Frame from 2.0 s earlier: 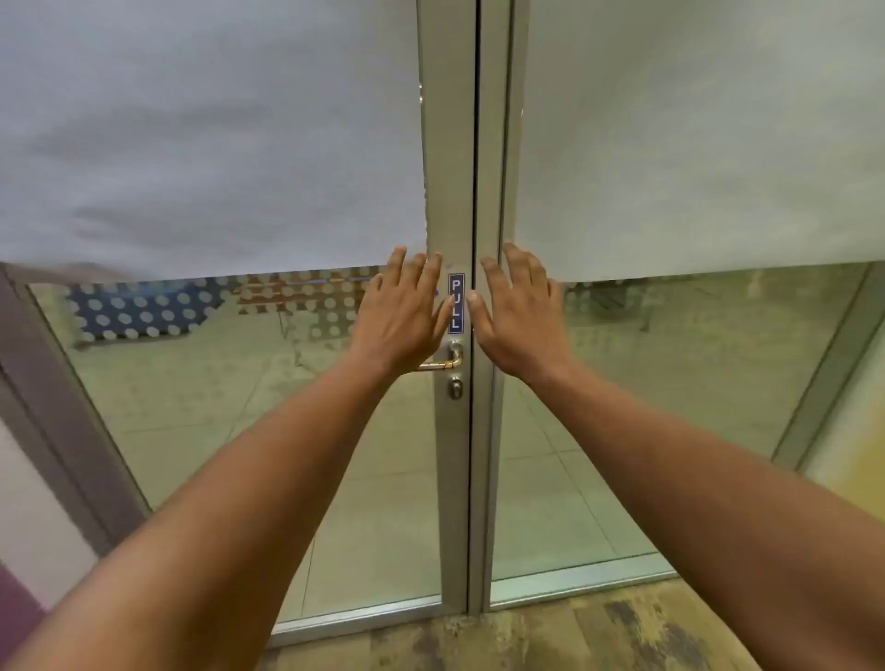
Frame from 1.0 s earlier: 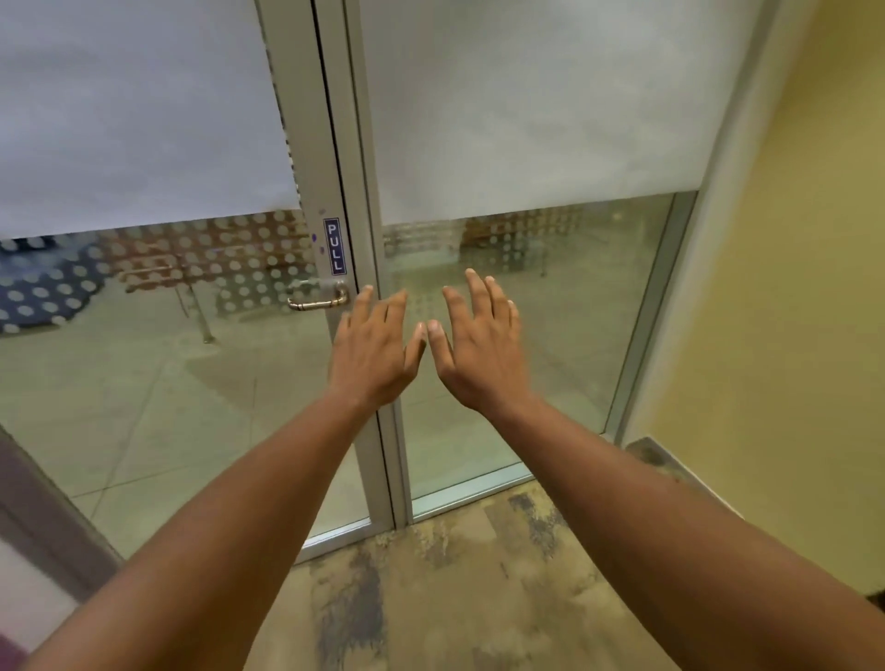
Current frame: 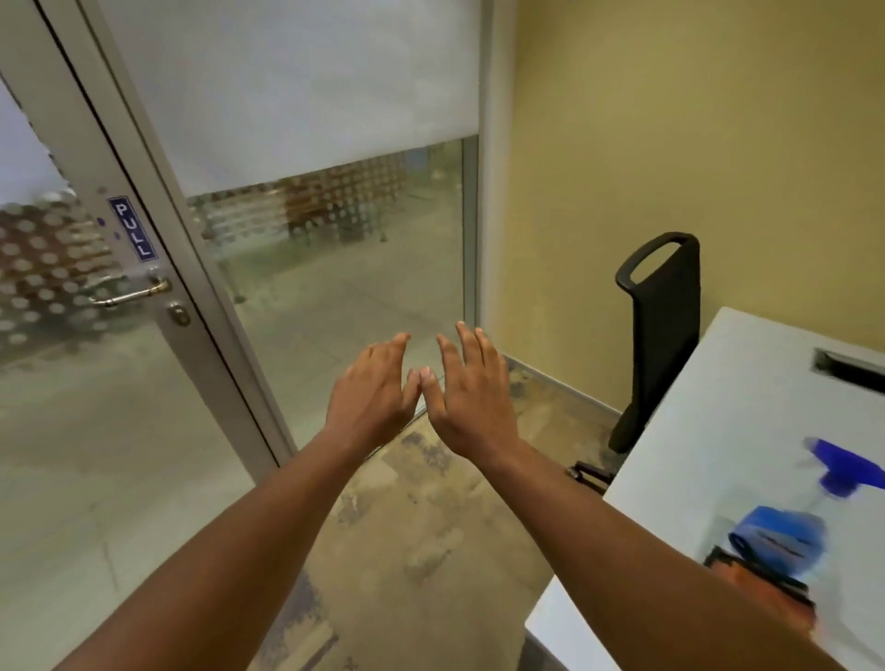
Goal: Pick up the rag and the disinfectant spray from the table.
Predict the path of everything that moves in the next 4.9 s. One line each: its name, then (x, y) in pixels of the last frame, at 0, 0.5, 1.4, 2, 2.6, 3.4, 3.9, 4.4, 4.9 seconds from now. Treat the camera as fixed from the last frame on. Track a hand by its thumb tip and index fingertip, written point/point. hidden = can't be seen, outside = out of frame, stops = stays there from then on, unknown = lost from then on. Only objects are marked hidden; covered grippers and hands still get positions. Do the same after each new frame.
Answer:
orange rag with black trim: (767, 587) (767, 587) (767, 587) (767, 587) (740, 583) (804, 509) (760, 501) (754, 520) (728, 489)
left hand: (416, 367)/(400, 336) (500, 431)/(491, 383) (698, 525)/(705, 496) (738, 536)/(737, 523) (735, 545)/(731, 532) (690, 507)/(734, 580) (722, 460)/(747, 501) (741, 485)/(746, 508) (705, 453)/(723, 481)
right hand: (428, 369)/(443, 338) (505, 443)/(528, 409) (735, 498)/(750, 489) (766, 578)/(768, 567) (760, 597)/(764, 586) (801, 525)/(807, 504) (771, 551)/(772, 525) (824, 541)/(809, 553) (805, 488)/(819, 490)

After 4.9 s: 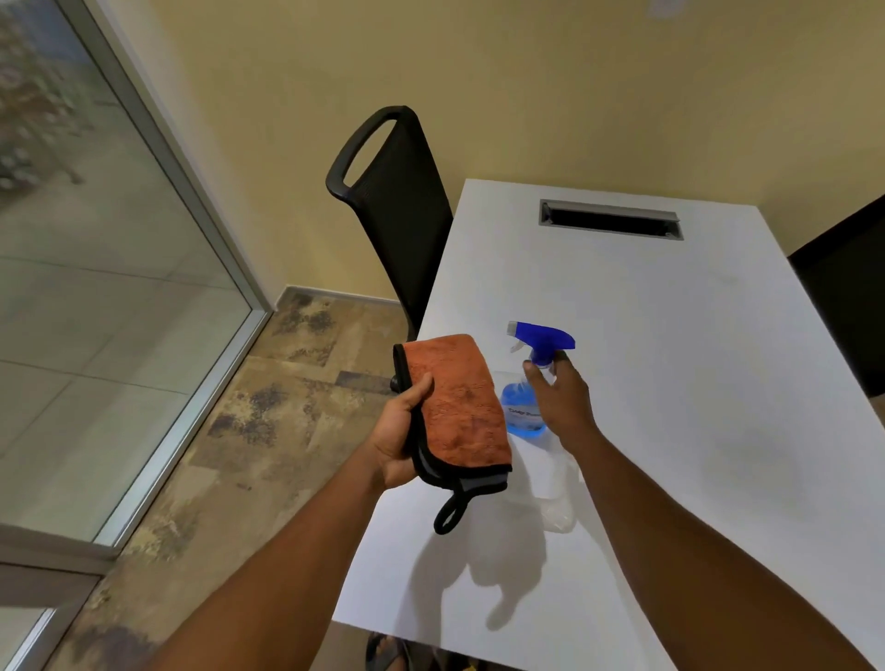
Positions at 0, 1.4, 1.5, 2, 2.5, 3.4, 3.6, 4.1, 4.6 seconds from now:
orange rag with black trim: (455, 412) (458, 374) (456, 375) (450, 376) (448, 368) (459, 395) (460, 400) (445, 398) (451, 397)
blue spray bottle: (528, 392) (566, 506) (565, 507) (568, 509) (586, 569) (589, 510) (580, 491) (563, 526) (582, 553)
left hand: (435, 377)/(462, 390) (438, 343)/(474, 352) (436, 343)/(472, 352) (432, 344)/(469, 353) (426, 335)/(466, 346) (436, 353)/(474, 365) (438, 358)/(476, 370) (428, 353)/(467, 365) (427, 354)/(467, 363)
right hand: (525, 366)/(538, 359) (516, 415)/(522, 423) (514, 418)/(522, 422) (514, 418)/(516, 418) (528, 482)/(524, 466) (541, 410)/(539, 409) (531, 396)/(525, 382) (500, 436)/(501, 436) (520, 462)/(526, 456)

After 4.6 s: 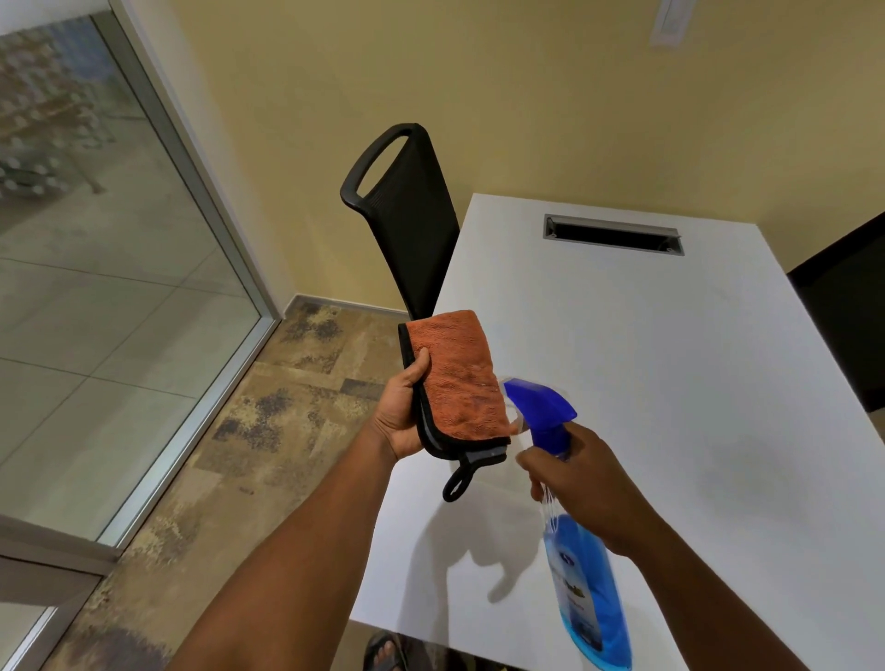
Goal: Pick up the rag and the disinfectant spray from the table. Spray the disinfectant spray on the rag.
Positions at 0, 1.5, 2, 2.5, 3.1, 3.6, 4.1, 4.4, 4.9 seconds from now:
orange rag with black trim: (456, 383) (413, 395) (409, 399) (418, 404) (352, 472) (158, 659) outside outside outside
blue spray bottle: (578, 542) (527, 395) (528, 390) (526, 387) (526, 387) (526, 387) (526, 387) hidden hidden
left hand: (433, 353)/(471, 363) (390, 368)/(428, 373) (387, 372)/(422, 377) (392, 377)/(422, 380) (310, 435)/(353, 426) (79, 612)/(147, 587) outside outside outside
right hand: (520, 454)/(526, 448) (531, 369)/(525, 347) (530, 368)/(526, 346) (561, 380)/(573, 354) (369, 416)/(358, 434) (164, 614)/(175, 599) outside outside outside

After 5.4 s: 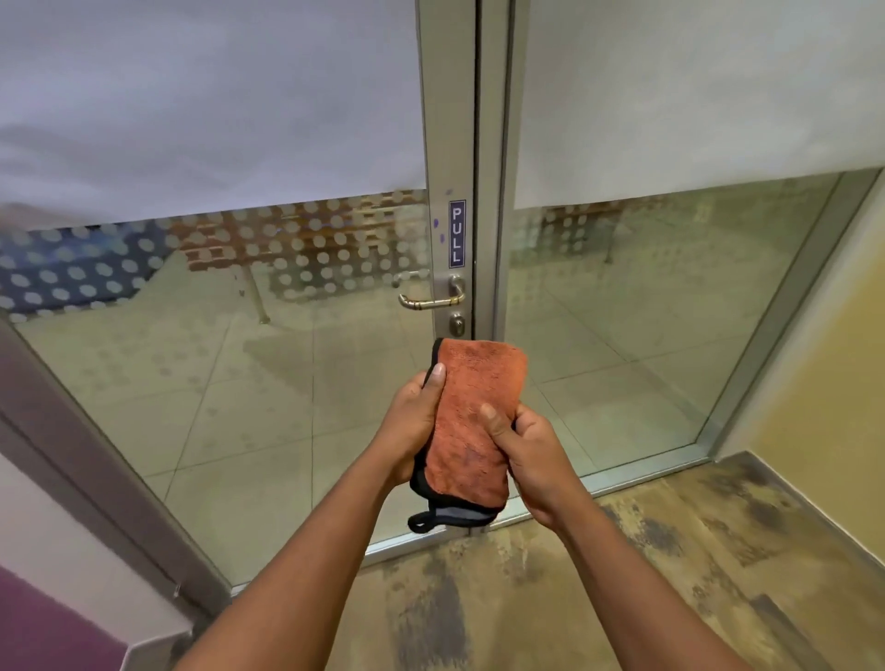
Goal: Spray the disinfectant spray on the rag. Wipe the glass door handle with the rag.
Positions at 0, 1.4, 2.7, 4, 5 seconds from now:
orange rag with black trim: (470, 426) (471, 270) (439, 235) (442, 248) (444, 255)
left hand: (444, 361)/(461, 375) (468, 227)/(463, 253) (423, 189)/(444, 156) stops
right hand: (482, 402)/(471, 397) (490, 236)/(491, 231) (440, 201)/(461, 179) (455, 213)/(468, 196) (454, 226)/(446, 212)

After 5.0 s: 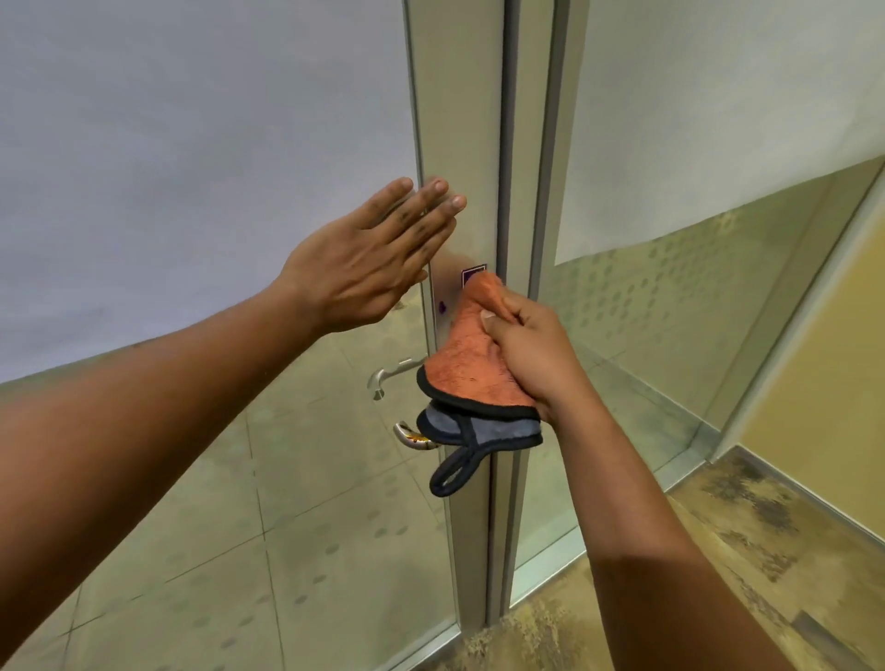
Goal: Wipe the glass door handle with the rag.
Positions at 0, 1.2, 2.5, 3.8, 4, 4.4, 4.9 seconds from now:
orange rag with black trim: (474, 367) (441, 401) (457, 384) (466, 408) (456, 418) (403, 395) (412, 375)
right hand: (484, 316)/(467, 293) (460, 354)/(447, 331) (471, 331)/(457, 290) (475, 359)/(459, 322) (472, 385)/(452, 363) (446, 364)/(439, 350) (453, 338)/(458, 313)

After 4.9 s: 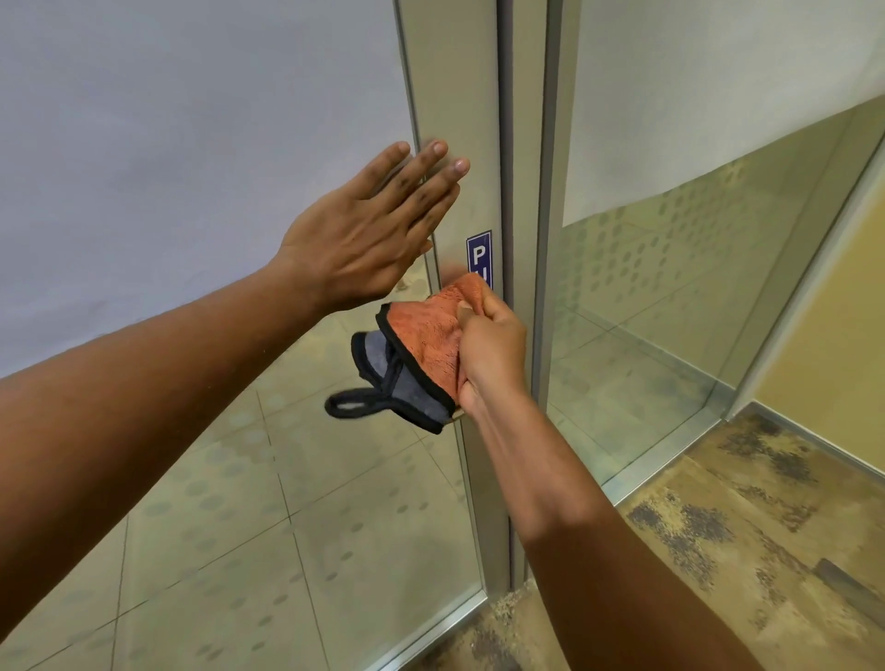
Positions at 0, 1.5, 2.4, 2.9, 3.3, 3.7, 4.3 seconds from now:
orange rag with black trim: (422, 351) (454, 341) (462, 319) (464, 334) (438, 356) (436, 368) (585, 376)
right hand: (461, 310)/(465, 284) (471, 276)/(453, 235) (504, 258)/(494, 212) (505, 276)/(491, 234) (475, 292)/(476, 247) (476, 303)/(475, 268) (529, 318)/(499, 294)

